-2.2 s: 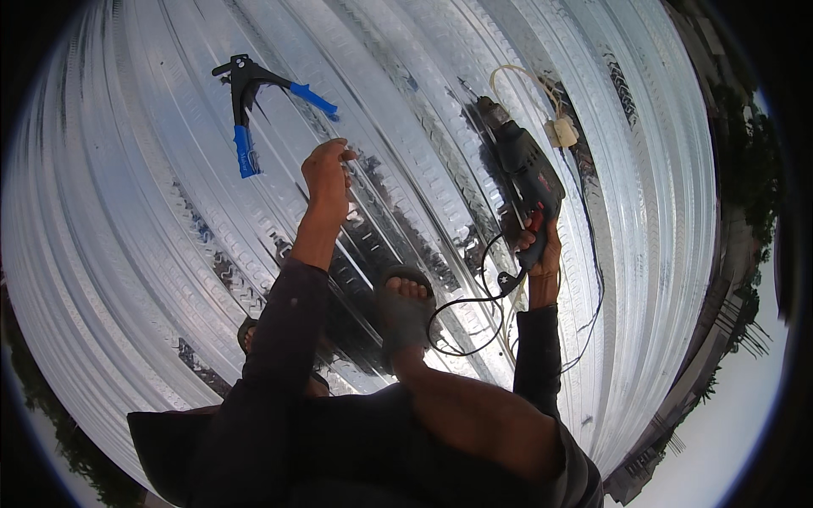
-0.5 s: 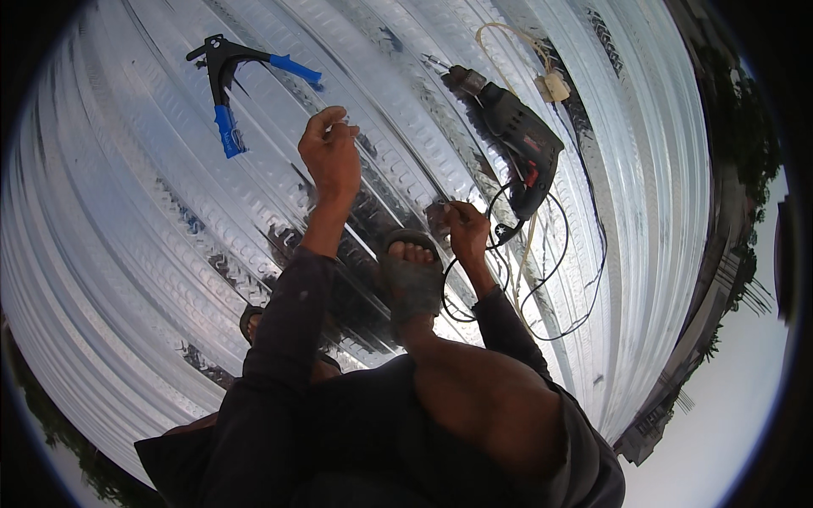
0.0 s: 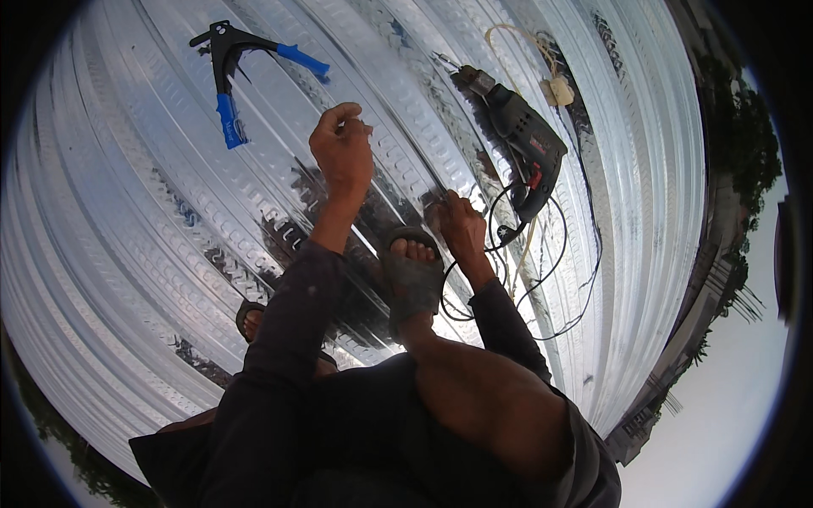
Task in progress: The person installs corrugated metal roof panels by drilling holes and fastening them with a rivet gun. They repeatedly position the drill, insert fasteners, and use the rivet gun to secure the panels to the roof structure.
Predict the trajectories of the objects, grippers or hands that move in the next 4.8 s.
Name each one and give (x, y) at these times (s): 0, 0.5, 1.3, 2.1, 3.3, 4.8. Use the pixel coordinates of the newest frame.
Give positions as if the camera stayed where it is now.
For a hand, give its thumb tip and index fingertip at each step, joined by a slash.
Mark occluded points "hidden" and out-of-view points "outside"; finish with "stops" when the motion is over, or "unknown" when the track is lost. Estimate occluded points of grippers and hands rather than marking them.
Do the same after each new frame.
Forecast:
blue-handled rivet gun: (238, 56) (239, 49) (518, 246) (483, 246) (470, 243) (469, 243)
left hand: (350, 118)/(349, 105) (240, 88)/(217, 82) (456, 227)/(464, 214) (438, 200)/(448, 199) (449, 246)/(475, 256) (453, 250)/(472, 263)
right hand: (440, 211)/(449, 197) (515, 237)/(520, 222) (525, 269)/(521, 243) (486, 263)/(485, 253) (472, 257)/(479, 241) (469, 269)/(480, 267)

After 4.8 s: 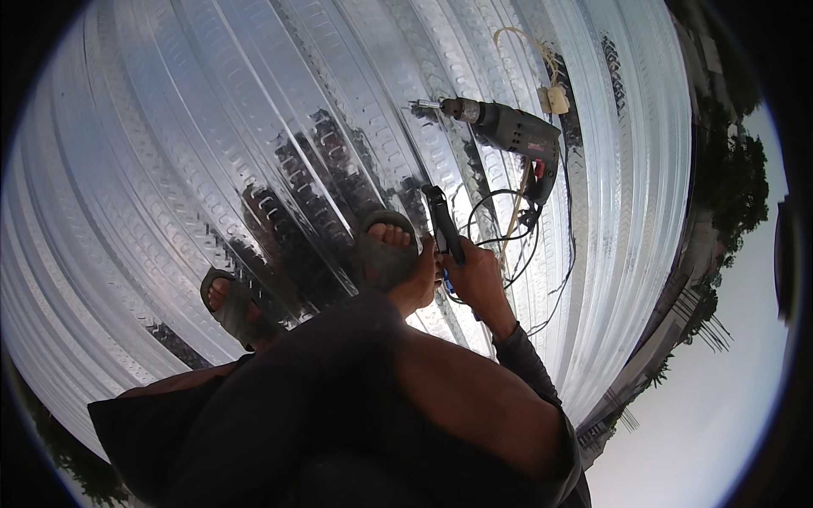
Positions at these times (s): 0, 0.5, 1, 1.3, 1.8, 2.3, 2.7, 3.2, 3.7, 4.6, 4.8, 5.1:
dark corded electric drill: (521, 135) (521, 135) (521, 135) (521, 135) (521, 135) (521, 135) (521, 135) (521, 135) (532, 131) (510, 137) (465, 150) outside
blue-handled rivet gun: (446, 231) (448, 222) (452, 221) (451, 222) (452, 223) (454, 214) (483, 190) (377, 143) (199, 169) (194, 177) stops
left hand: (428, 237)/(446, 253) (434, 241)/(448, 252) (436, 240)/(448, 253) (437, 243)/(456, 254) (475, 292)/(469, 265) (472, 291)/(468, 264) (481, 262)/(465, 265) (333, 207)/(324, 203) (190, 221)/(186, 230) (200, 219)/(202, 222) (214, 298)/(224, 285) unknown
right hand: (444, 256)/(454, 256) (433, 248)/(435, 239) (446, 252)/(451, 250) (444, 249)/(456, 245) (441, 254)/(450, 240) (440, 241)/(454, 238) (504, 251)/(508, 252) (565, 173)/(581, 171) (554, 165)/(547, 163) (545, 177)/(534, 178) (558, 193)/(550, 205) (548, 497)/(555, 484)

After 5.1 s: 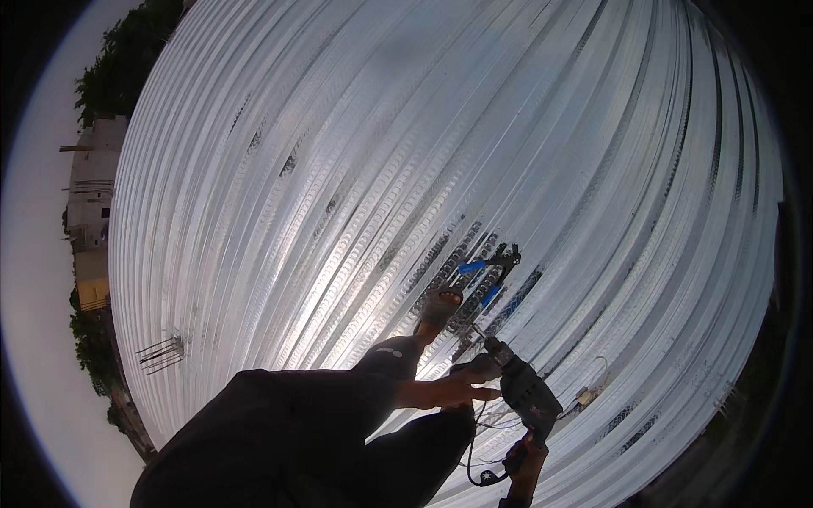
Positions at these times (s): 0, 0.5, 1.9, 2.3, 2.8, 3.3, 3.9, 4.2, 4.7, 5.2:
dark corded electric drill: (530, 396) outside (95, 366) (79, 306) (145, 177) (246, 89) (338, 126) (358, 129) (371, 123) (375, 119)
left hand: (495, 390)/(493, 381) (402, 424)/(429, 444) (103, 306)/(115, 323) (109, 242)/(116, 270) (198, 148)/(212, 165) (279, 114)/(294, 119) (350, 144)/(359, 157) (371, 140)/(378, 153) (388, 138)/(392, 145) (393, 140)/(394, 150)
right hand: (530, 432)/(525, 438) outside (186, 443)/(195, 425) (163, 358)/(171, 360) (217, 259)/(217, 278) (231, 159)/(265, 147) (308, 174)/(339, 165) (339, 181)/(357, 182) (363, 177)/(376, 175) (378, 174)/(388, 173)

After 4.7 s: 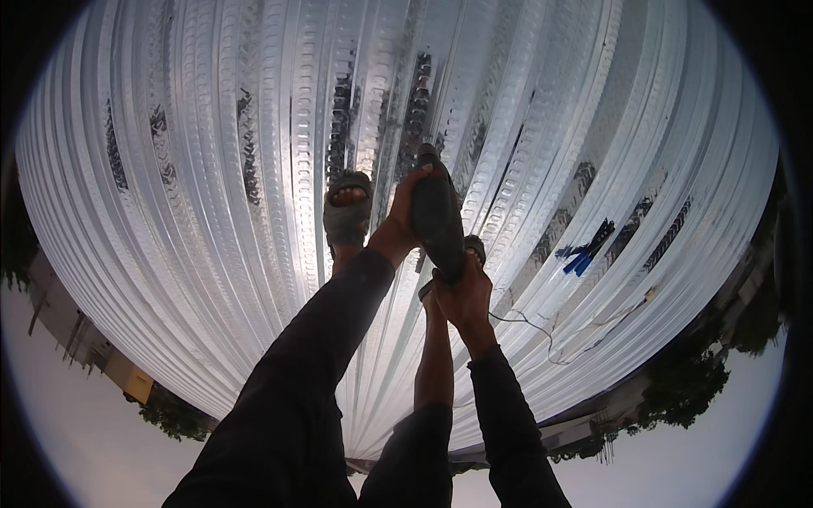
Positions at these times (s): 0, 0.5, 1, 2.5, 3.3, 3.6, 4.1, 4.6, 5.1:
dark corded electric drill: (436, 216) (450, 212) (445, 195) (440, 183) (527, 371) (549, 418) (540, 442) (515, 458) (503, 458)
left hand: (428, 166)/(446, 182) (458, 186)/(451, 187) (456, 181)/(434, 187) (417, 159)/(437, 159) (475, 350)/(471, 333) (430, 340)/(421, 322) (389, 399)/(376, 377) (446, 419)/(435, 402) (489, 440)/(484, 430)
right hand: (436, 271)/(454, 257) (464, 263)/(476, 249) (466, 248)/(483, 236) (477, 202)/(478, 193) (512, 408)/(521, 392) (525, 439)/(534, 432) (521, 458)/(519, 451) (503, 472)/(501, 460) (498, 465)/(493, 462)

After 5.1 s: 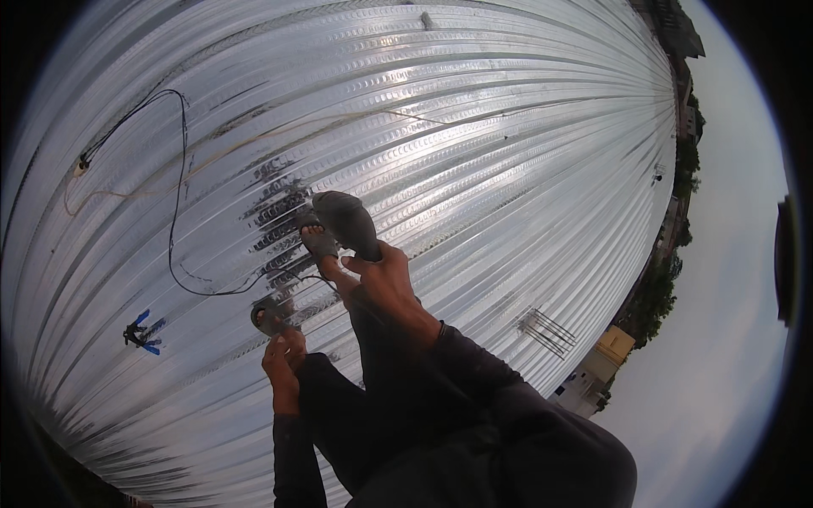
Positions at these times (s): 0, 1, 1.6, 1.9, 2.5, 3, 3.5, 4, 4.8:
dark corded electric drill: (346, 222) (497, 169) (502, 168) (504, 168) (509, 167) (432, 201) (355, 275) (309, 306) (271, 391)
left hand: (279, 340)/(280, 334) (379, 105)/(372, 107) (504, 137)/(502, 135) (497, 142)/(495, 139) (466, 132)/(463, 136) (367, 183)/(367, 183) (287, 273)/(292, 268) (267, 313)/(264, 305) (263, 389)/(262, 383)
right hand: (346, 258)/(355, 259) (502, 183)/(497, 191) (517, 165)/(505, 172) (517, 165)/(508, 171) (516, 183)/(514, 182) (478, 221)/(468, 194) (417, 271)/(371, 261) (344, 308)/(305, 310) (271, 406)/(250, 403)

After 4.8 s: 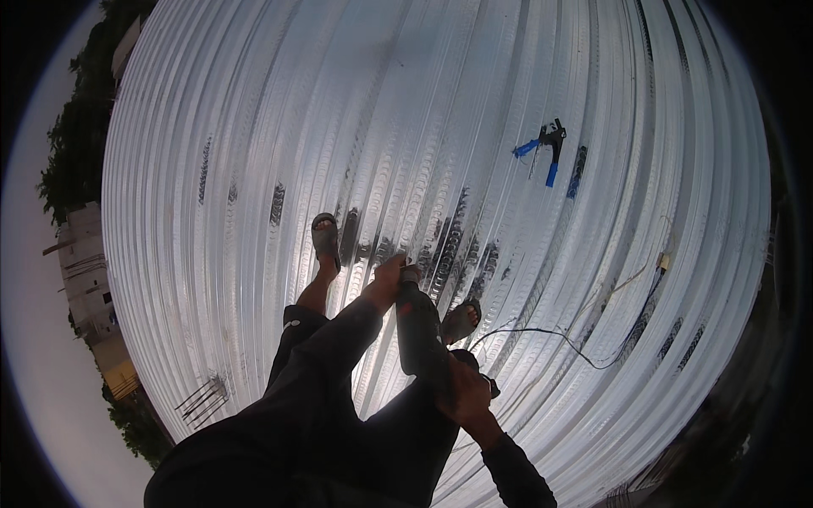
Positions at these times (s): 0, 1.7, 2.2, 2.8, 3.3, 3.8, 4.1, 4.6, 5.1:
dark corded electric drill: (420, 333) (378, 206) (351, 205) (329, 195) (356, 204) (383, 199) (397, 193) (404, 188) (397, 189)
left hand: (401, 253)/(408, 260) (384, 179)/(382, 183) (348, 171)/(351, 172) (336, 180)/(338, 185) (357, 177)/(360, 181) (379, 174)/(384, 176) (392, 171)/(400, 173) (397, 173)/(404, 175) (395, 178)/(402, 182)
right hand: (435, 392)/(450, 355) (366, 214)/(377, 194) (343, 234)/(358, 214) (299, 209)/(319, 192) (338, 224)/(355, 201) (371, 207)/(377, 188) (388, 197)/(392, 176) (390, 186)/(393, 165) (387, 182)/(390, 165)

